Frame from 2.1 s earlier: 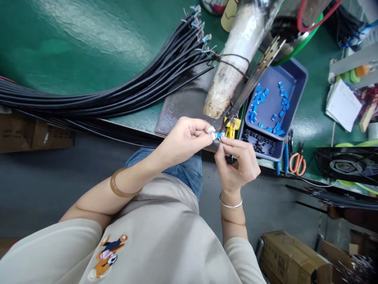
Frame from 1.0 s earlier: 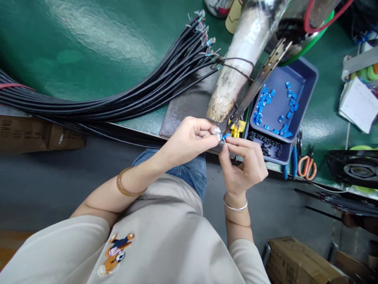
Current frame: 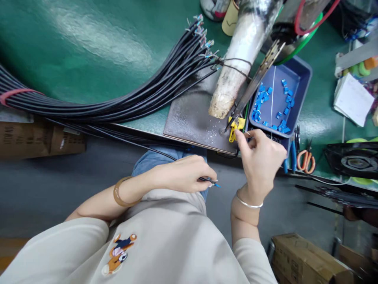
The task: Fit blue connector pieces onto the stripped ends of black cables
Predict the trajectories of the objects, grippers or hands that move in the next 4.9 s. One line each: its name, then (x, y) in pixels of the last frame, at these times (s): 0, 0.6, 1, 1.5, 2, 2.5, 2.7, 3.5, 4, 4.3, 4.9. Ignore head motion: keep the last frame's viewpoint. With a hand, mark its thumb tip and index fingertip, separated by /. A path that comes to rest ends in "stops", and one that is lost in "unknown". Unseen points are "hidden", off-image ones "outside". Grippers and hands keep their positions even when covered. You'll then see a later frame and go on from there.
black cable with stripped end: (204, 179) (167, 142) (193, 141) (208, 136) (209, 132) (208, 137) (207, 140) (210, 132) (207, 134) (208, 136) (212, 144)
blue connector piece: (217, 185) (191, 145) (217, 143) (227, 137) (229, 133) (225, 139) (223, 143) (228, 134) (225, 136) (228, 134) (227, 148)
yellow clip with sponge pad: (236, 127) (253, 131) (231, 131) (235, 132) stops
thin silver solder wire: (273, 103) (259, 106) (266, 104) (253, 115) (240, 126) (227, 136) hidden hidden hidden hidden hidden
left hand: (208, 184)/(212, 190) (182, 146)/(178, 146) (211, 146)/(204, 147) (221, 141)/(216, 144) (222, 136)/(219, 138) (221, 141)/(217, 145) (222, 144)/(214, 149) (222, 136)/(217, 142) (218, 139)/(214, 143) (222, 138)/(215, 143) (220, 152)/(218, 153)
right hand: (235, 133)/(243, 140) (239, 143)/(247, 157) (232, 140)/(240, 149) (227, 148)/(229, 149) (228, 145)/(229, 148) (228, 144)/(228, 145) (227, 145)/(226, 148) (227, 142)/(229, 144) (226, 144)/(227, 149) (227, 141)/(227, 143) (240, 149)/(243, 153)

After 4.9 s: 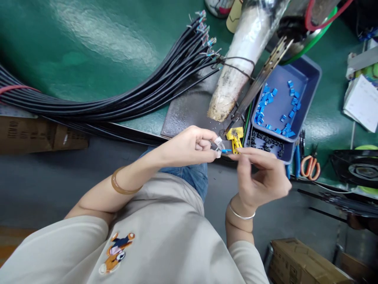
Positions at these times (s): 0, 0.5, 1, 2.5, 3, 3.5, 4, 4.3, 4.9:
black cable with stripped end: (210, 148) (226, 166) (200, 159) (199, 152) (200, 145) (202, 139) (202, 137) (200, 138) (204, 137)
blue connector piece: (226, 151) (235, 163) (225, 164) (226, 153) (224, 143) (227, 136) (230, 133) (225, 135) (228, 137)
left hand: (219, 156)/(217, 156) (220, 165)/(214, 171) (215, 166)/(211, 166) (217, 154)/(213, 152) (217, 145)/(213, 143) (215, 140)/(212, 139) (217, 136)/(212, 139) (213, 140)/(211, 139) (215, 139)/(212, 141)
right hand: (240, 154)/(243, 159) (237, 159)/(239, 161) (240, 165)/(243, 154) (244, 152)/(243, 148) (227, 148)/(229, 147) (226, 149)/(229, 150) (227, 146)/(231, 149) (225, 147)/(227, 148) (226, 146)/(230, 146)

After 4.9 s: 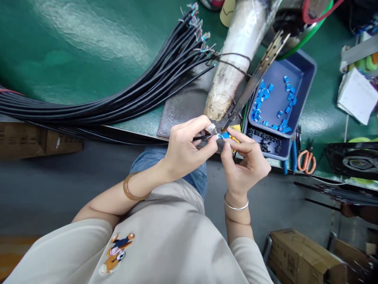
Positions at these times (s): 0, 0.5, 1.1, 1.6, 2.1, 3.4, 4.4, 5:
blue connector piece: (225, 136) (223, 137) (226, 134) (224, 139) (222, 144) (223, 139) hidden hidden
black cable with stripped end: hidden hidden hidden hidden hidden hidden (193, 92) (191, 150)
thin silver solder wire: hidden hidden hidden hidden hidden hidden (293, 142) (279, 96)
left hand: (212, 138)/(210, 140) (212, 140)/(209, 141) (213, 137)/(213, 140) (211, 143)/(211, 142) (217, 145)/(210, 151) (217, 139)/(215, 146) (185, 111)/(177, 115) (210, 154)/(207, 154)
right hand: (224, 146)/(228, 146) (222, 147)/(224, 147) (224, 145)/(226, 146) (224, 145)/(225, 146) (223, 149)/(224, 151) (220, 146)/(222, 150) (307, 227)/(274, 208) (259, 137)/(259, 137)

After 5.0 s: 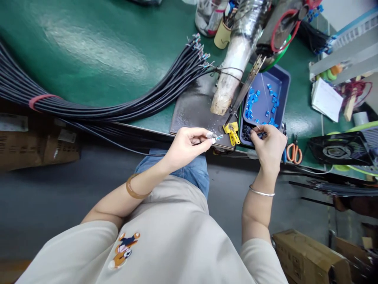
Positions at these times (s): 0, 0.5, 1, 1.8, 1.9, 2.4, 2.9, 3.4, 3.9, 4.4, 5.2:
black cable with stripped end: (201, 140) (207, 141) (209, 141) (208, 144) (208, 146) (206, 145) (208, 144) (210, 148) (209, 146) (208, 146) (213, 159)
small black plastic piece: hidden (238, 137) (225, 140) (224, 143) (222, 146) (224, 142) (220, 145) (222, 150) (222, 147) (220, 147) (222, 162)
thin silver solder wire: (265, 99) (237, 124) (234, 124) (232, 125) (232, 125) (232, 126) (231, 124) (232, 124) (232, 126) stops
left hand: (217, 142)/(215, 143) (221, 141)/(216, 149) (224, 144)/(220, 138) (222, 147)/(219, 147) (222, 149)/(219, 140) (224, 146)/(221, 147) (221, 147)/(214, 153) (225, 156)/(215, 158) (225, 150)/(214, 156) (222, 150)/(213, 155) (218, 167)/(219, 166)
right hand: (253, 132)/(253, 133) (238, 140)/(239, 136) (227, 143)/(226, 139) (226, 142)/(225, 144) (223, 143)/(225, 146) (232, 141)/(231, 142) (221, 145)/(220, 145) (221, 150)/(221, 151) (222, 149)/(221, 148) (223, 150)/(220, 148) (221, 165)/(225, 163)

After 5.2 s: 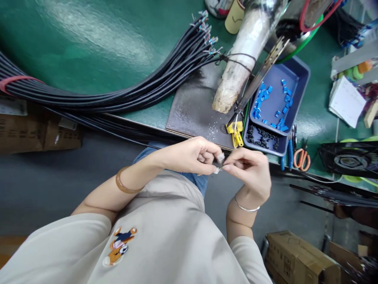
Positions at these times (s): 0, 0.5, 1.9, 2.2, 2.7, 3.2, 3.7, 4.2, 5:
black cable with stripped end: (211, 162) (213, 150) (207, 149) (207, 148) (207, 148) (219, 195) (205, 138) (209, 140) (219, 176)
blue connector piece: hidden hidden (230, 140) (228, 140) (229, 137) (268, 146) (235, 146) (231, 145) (254, 146)
thin silver solder wire: (236, 129) (289, 106) (237, 123) (237, 123) (237, 123) (254, 140) (247, 132) (250, 132) (254, 131)
left hand: (215, 171)/(216, 171) (226, 157)/(225, 157) (225, 153)/(224, 153) (225, 153)/(223, 153) (223, 150)/(221, 152) (230, 193)/(233, 203) (221, 142)/(214, 145) (224, 146)/(218, 147) (224, 183)/(229, 188)
right hand: (219, 169)/(224, 167) (292, 121)/(298, 121) (228, 148)/(230, 149) (226, 149)/(228, 149) (224, 149)/(227, 149) (285, 159)/(290, 157) (234, 150)/(239, 152) (230, 152)/(235, 153) (251, 150)/(258, 152)

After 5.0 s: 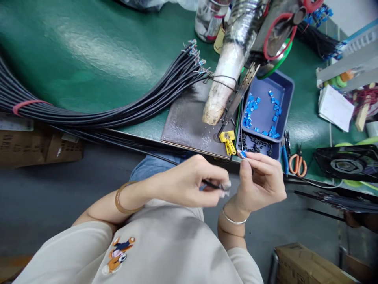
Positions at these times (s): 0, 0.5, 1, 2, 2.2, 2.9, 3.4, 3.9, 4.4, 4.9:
black cable with stripped end: (211, 185) (195, 146) (198, 147) (202, 137) (202, 136) (201, 141) (200, 140) (200, 147) (199, 151) (197, 154)
blue connector piece: (243, 155) (215, 153) (220, 148) (218, 138) (219, 138) (219, 139) (217, 138) (213, 151) (217, 151) (215, 156)
thin silver solder wire: (242, 140) hidden hidden (227, 133) (226, 131) (226, 131) (227, 132) (232, 123) (232, 123) hidden
left hand: (216, 192)/(220, 196) (207, 146)/(201, 148) (211, 150)/(207, 151) (215, 141)/(214, 142) (215, 140)/(214, 141) (212, 142)/(214, 143) (211, 142)/(209, 145) (215, 154)/(209, 155) (214, 155)/(207, 157) (213, 159)/(209, 161)
right hand: (241, 159)/(246, 160) (220, 160)/(220, 161) (222, 156)/(224, 157) (220, 149)/(221, 152) (221, 147)/(221, 150) (220, 146)/(221, 149) (217, 149)/(217, 152) (218, 154)/(213, 154) (224, 153)/(222, 157) (222, 155)/(220, 156)

